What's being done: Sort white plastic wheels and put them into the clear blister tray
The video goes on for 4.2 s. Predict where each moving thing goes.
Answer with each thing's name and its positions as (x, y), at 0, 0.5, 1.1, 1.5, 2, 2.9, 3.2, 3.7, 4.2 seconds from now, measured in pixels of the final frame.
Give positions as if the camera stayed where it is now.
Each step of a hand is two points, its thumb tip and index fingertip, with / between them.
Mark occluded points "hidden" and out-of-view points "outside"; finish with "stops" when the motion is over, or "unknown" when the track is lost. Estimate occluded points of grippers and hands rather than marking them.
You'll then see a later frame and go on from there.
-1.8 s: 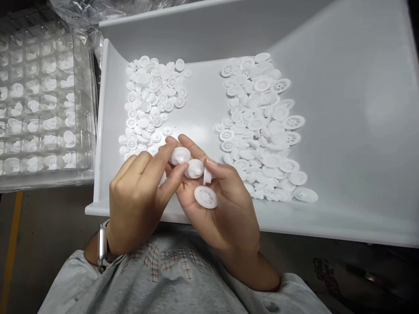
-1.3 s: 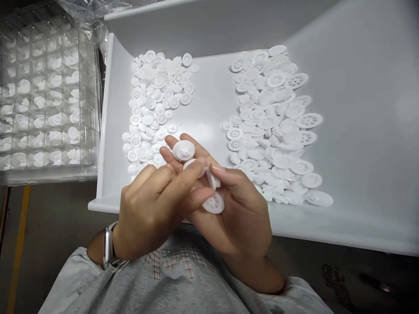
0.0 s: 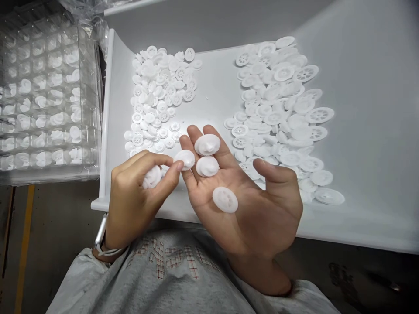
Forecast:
white plastic wheel: (208, 145) (208, 146) (209, 146) (210, 145) (214, 146) (215, 147) (215, 147) (216, 147) (218, 146)
white plastic wheel: (208, 167) (207, 168) (212, 170) (214, 171) (217, 170) (218, 168) stops
white plastic wheel: (185, 160) (188, 162) (189, 164) (192, 163) (197, 162) stops
white plastic wheel: (225, 200) (223, 201) (224, 200) (225, 200) (228, 198) (211, 185) (211, 185) (212, 187) (212, 191)
left hand: (178, 166)/(174, 171) (183, 168)/(175, 173) (183, 167)/(179, 173) (185, 164)/(177, 171) (211, 212)/(234, 208) (198, 188)/(192, 189) (196, 193)/(195, 191) (210, 200)/(208, 180) (205, 198)/(197, 179)
right hand: (255, 153)/(214, 125) (253, 156)/(211, 127) (261, 157)/(213, 126) (264, 157)/(220, 128) (267, 154)/(224, 129) (262, 156)/(224, 127) (261, 155)/(227, 126) (264, 154)/(222, 126) (259, 155)/(230, 128)

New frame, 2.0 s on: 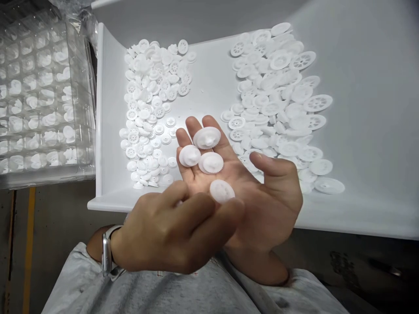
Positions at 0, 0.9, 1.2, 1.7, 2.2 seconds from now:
white plastic wheel: (223, 191) (205, 179) (205, 179) (207, 181) (206, 185)
left hand: (207, 206)/(230, 201) (193, 182)/(187, 183) (191, 188)/(190, 186) (206, 195)/(203, 174) (201, 192)/(191, 173)
right hand: (261, 143)/(215, 120) (256, 146)/(215, 118) (255, 145)/(219, 117) (258, 143)/(213, 117) (252, 145)/(222, 118)

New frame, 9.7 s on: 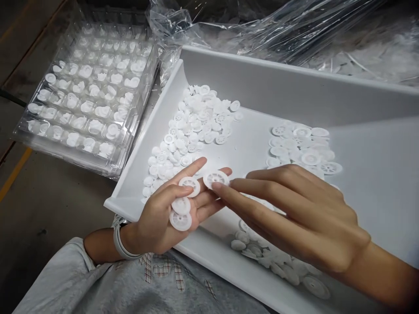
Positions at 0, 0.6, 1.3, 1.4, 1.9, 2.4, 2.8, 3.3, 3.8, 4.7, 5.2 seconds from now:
white plastic wheel: (216, 180) (202, 176) (192, 172) (190, 173) (189, 171) (190, 172) (185, 169) (181, 168) (177, 167) (184, 168) (184, 168)
white plastic wheel: (189, 187) (190, 189) (181, 186) (180, 186) (181, 186) (181, 186) (178, 185) (176, 182) (172, 180) (176, 183) (175, 182)
white plastic wheel: (181, 205) (182, 207) (211, 182) (209, 181) (209, 183) (208, 184) (203, 180) (198, 178) (194, 175) (201, 179) (200, 178)
white plastic wheel: (181, 220) (183, 220) (176, 203) (175, 203) (178, 206) (192, 208) (196, 201) (195, 198) (193, 195) (196, 199) (192, 202)
left hand: (199, 184)/(206, 158) (198, 185)/(210, 162) (189, 184)/(197, 161) (188, 184)/(194, 160) (192, 186)/(193, 158) (191, 183)/(192, 158) (181, 177)/(185, 156) (178, 174)/(184, 154) (173, 173)/(179, 154) (169, 169)/(189, 156) (169, 170)/(187, 155)
right hand: (230, 202)/(208, 196) (207, 223)/(199, 215) (236, 199)/(216, 197) (232, 197)/(213, 194) (215, 223)/(199, 215) (209, 222)/(206, 226) (209, 211)/(212, 219) (208, 204)/(213, 215) (215, 215)/(224, 224) (207, 210)/(200, 202) (199, 204)/(197, 208)

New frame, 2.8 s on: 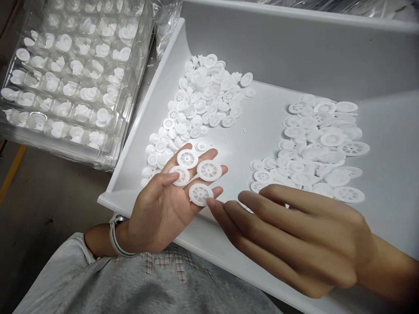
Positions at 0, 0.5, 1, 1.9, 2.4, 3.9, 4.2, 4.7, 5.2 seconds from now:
white plastic wheel: (187, 158) (183, 157) (178, 155) (186, 157) (186, 157) (192, 161) stops
white plastic wheel: (179, 176) (177, 173) (172, 171) (177, 174) (176, 173) (181, 178) stops
white plastic wheel: (209, 170) (203, 167) (198, 164) (206, 168) (205, 168) (214, 174) (214, 174) (206, 179) (215, 180)
white plastic wheel: (201, 194) (200, 191) (196, 187) (200, 192) (197, 197) (200, 192) stops
left hand: (183, 168)/(187, 142) (179, 164)/(186, 140) (173, 163)/(180, 140) (168, 159)/(191, 142) (168, 160)/(189, 141) (172, 161)/(193, 141) (174, 161)/(193, 143) (176, 163)/(195, 143) (178, 165)/(199, 143)
right hand: (217, 206)/(220, 214) (215, 198)/(221, 210) (224, 210)/(234, 220) (213, 204)/(205, 195) (205, 199)/(203, 204) (214, 184)/(211, 166) (217, 185)/(215, 173) (219, 184)/(211, 175) (217, 183)/(220, 187)

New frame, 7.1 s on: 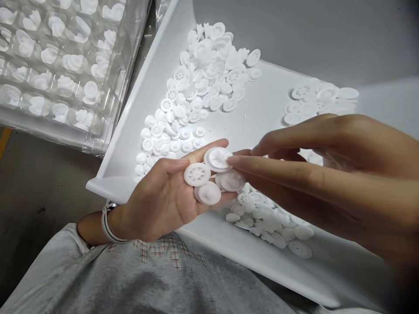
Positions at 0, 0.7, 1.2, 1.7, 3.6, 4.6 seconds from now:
white plastic wheel: (219, 159) (219, 159) (212, 160) (218, 163) (206, 150) hidden
white plastic wheel: (197, 174) (202, 179) (193, 171) (196, 173) (186, 166) hidden
white plastic wheel: (231, 180) (233, 183) (228, 184) (223, 184) (222, 171) hidden
white plastic wheel: (208, 193) (208, 197) (203, 196) (207, 195) (202, 187) hidden
left hand: (196, 152)/(228, 142) (205, 155)/(262, 147) (193, 155)/(232, 149) (199, 157)/(260, 150) (186, 150)/(220, 134) unknown

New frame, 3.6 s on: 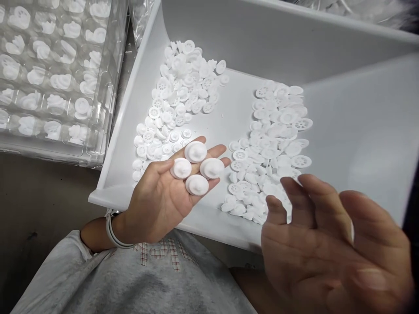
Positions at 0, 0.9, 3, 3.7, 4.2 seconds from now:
right hand: (340, 244)/(355, 201) (296, 199)/(300, 155) (221, 200)/(288, 150) (208, 196)/(210, 178) (211, 202)/(217, 175)

